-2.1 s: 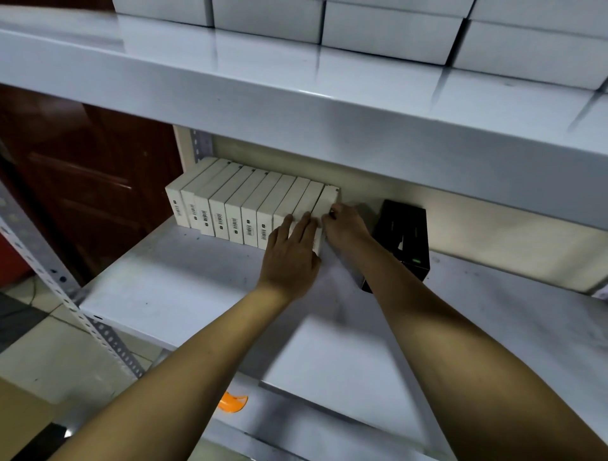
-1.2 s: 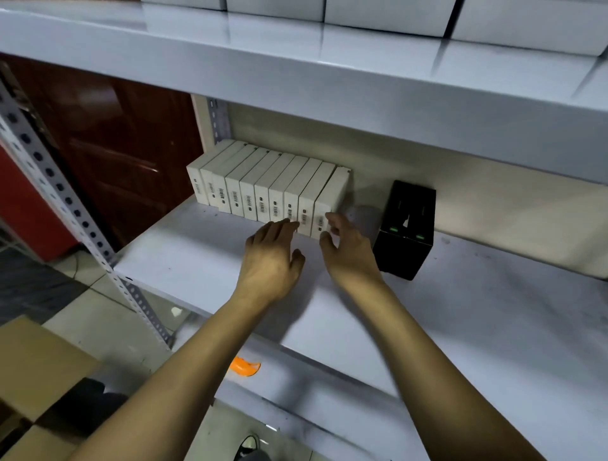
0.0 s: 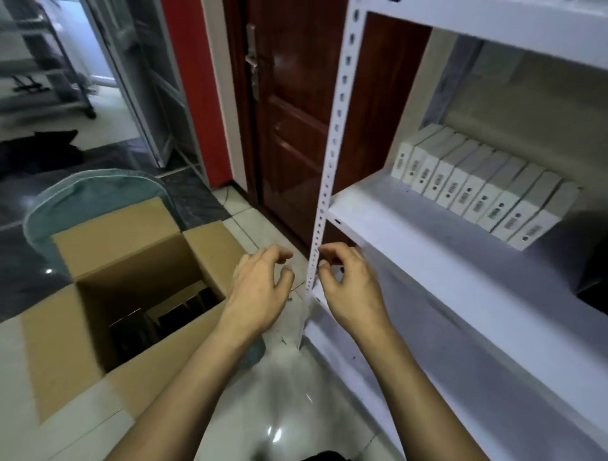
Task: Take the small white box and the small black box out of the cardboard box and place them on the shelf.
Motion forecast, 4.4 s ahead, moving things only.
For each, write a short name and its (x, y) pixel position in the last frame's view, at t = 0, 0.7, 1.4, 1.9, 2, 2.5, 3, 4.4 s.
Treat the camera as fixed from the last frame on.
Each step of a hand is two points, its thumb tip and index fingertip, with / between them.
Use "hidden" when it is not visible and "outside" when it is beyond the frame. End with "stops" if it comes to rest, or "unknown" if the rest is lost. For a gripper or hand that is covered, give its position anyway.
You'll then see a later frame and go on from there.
small black box with green logo: hidden hidden (171, 332) (171, 332) (171, 332) (171, 332) (167, 331) (153, 327)
small black box with colorful stripe: hidden hidden (198, 317) (198, 317) (198, 317) (198, 317) (195, 316) (184, 306)
left hand: (287, 265)/(292, 252) (115, 311)/(120, 298) (88, 306)/(88, 300) (113, 307)/(115, 302) (120, 308)/(121, 303) (140, 309)/(134, 302) (145, 309)/(129, 299) (148, 311)/(125, 291)
right hand: (323, 262)/(318, 248) (173, 286)/(167, 276) (147, 264)/(144, 258) (168, 279)/(165, 277) (172, 284)/(169, 281) (173, 299)/(172, 295) (172, 309)/(174, 302) (169, 305)/(167, 284)

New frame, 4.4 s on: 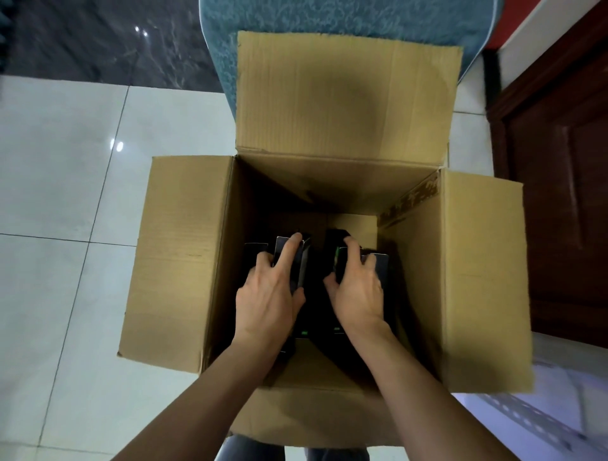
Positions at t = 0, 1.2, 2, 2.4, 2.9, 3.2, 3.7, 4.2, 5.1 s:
small black box with green logo: (293, 280) (332, 276) outside outside hidden hidden hidden hidden hidden
small black box with colorful stripe: (346, 283) (476, 327) hidden hidden hidden hidden hidden hidden hidden
left hand: (303, 284)/(291, 230) (403, 278)/(430, 98) unknown
right hand: (331, 273)/(347, 237) (511, 304)/outside unknown

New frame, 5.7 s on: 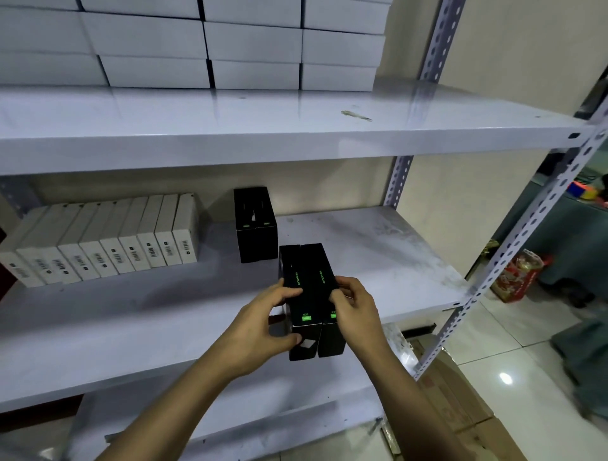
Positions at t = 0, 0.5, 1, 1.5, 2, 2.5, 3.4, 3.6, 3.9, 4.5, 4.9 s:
small black box with green logo: (297, 302) (303, 281) (304, 256) (297, 238) (290, 226) (286, 220) (286, 222) (286, 222) (286, 222) (286, 222) hidden
small black box with colorful stripe: (324, 299) (326, 278) (322, 254) (315, 237) (305, 226) (302, 219) (302, 219) (302, 219) (302, 219) (302, 219) hidden
left hand: (301, 337)/(304, 288) (309, 303)/(311, 260) (308, 273)/(306, 238) (302, 247)/(296, 218) (292, 235)/(288, 208) (289, 229)/(284, 205) (289, 254)/(283, 234) (286, 265)/(280, 246) (264, 280)/(255, 261) (169, 351)/(153, 338) outside
right hand: (334, 292)/(331, 279) (337, 277)/(336, 264) (334, 256)/(333, 239) (323, 239)/(321, 224) (311, 225)/(312, 211) (308, 218)/(308, 204) (319, 243)/(315, 230) (313, 251)/(307, 239) (289, 260)/(282, 248) (186, 323)/(175, 311) outside

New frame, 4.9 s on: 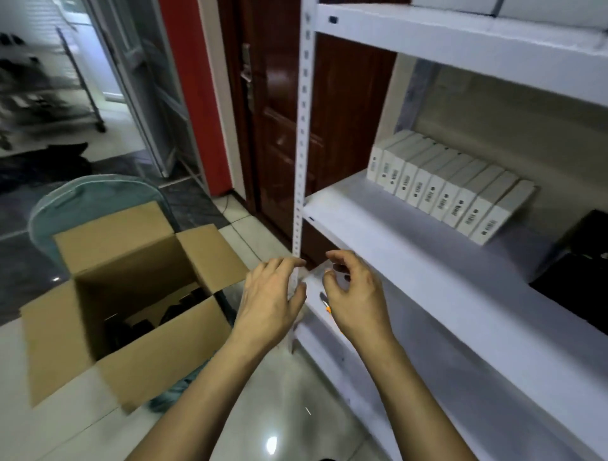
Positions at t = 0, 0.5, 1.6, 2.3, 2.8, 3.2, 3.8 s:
left hand: (303, 282)/(303, 260) (155, 304)/(154, 281) (84, 283)/(80, 270) (113, 302)/(110, 292) (132, 313)/(123, 304) (130, 313)/(108, 302) (131, 318)/(111, 306)
right hand: (328, 270)/(327, 254) (182, 286)/(179, 269) (136, 244)/(134, 237) (156, 280)/(155, 276) (158, 299)/(161, 295) (170, 312)/(173, 304) (167, 316)/(168, 303)

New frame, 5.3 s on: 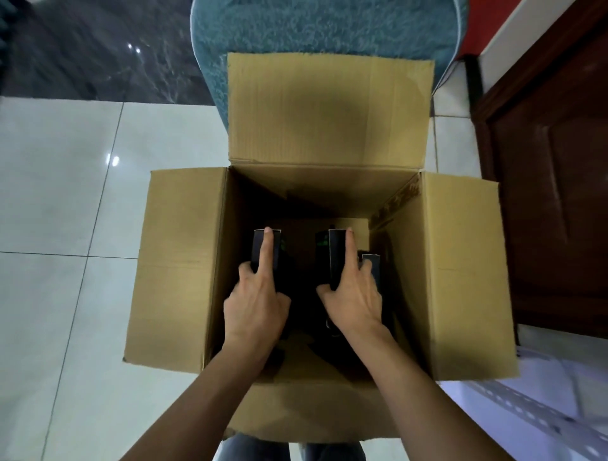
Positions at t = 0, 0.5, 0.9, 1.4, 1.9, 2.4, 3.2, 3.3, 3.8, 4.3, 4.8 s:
small black box with green lettering: (269, 277) (274, 284) (294, 265) (423, 333) outside hidden hidden hidden hidden hidden hidden
small black box with red sticker: (337, 277) (375, 286) (432, 319) outside hidden hidden hidden hidden hidden hidden hidden
left hand: (282, 288)/(261, 227) (288, 297)/(256, 206) (317, 286)/(288, 129) unknown
right hand: (323, 283)/(357, 227) (358, 287)/(416, 240) (424, 318)/(508, 266) outside unknown

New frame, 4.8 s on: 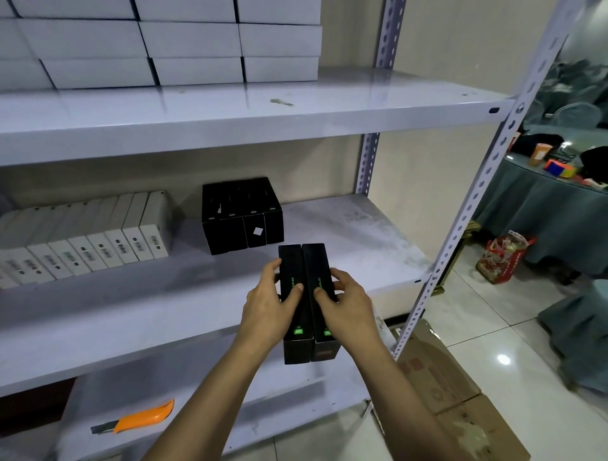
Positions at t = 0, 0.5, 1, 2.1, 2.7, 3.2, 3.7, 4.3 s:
small black box with green lettering: (295, 304) (298, 281) (301, 264) (302, 224) (290, 211) (288, 205) stops
small black box with red sticker: (321, 302) (322, 281) (324, 264) (320, 219) (309, 206) (306, 201) stops
left hand: (299, 282)/(282, 256) (300, 283)/(305, 259) (310, 265)/(312, 246) (313, 232)/(305, 208) (299, 218)/(291, 193) (295, 213)/(288, 190) (297, 223)/(289, 198) (282, 252)/(277, 236)
right hand: (318, 286)/(327, 267) (329, 277)/(331, 257) (332, 266)/(335, 249) (329, 220)/(321, 205) (314, 208)/(312, 201) (310, 202)/(308, 192) (313, 216)/(313, 198) (306, 239)/(298, 226)

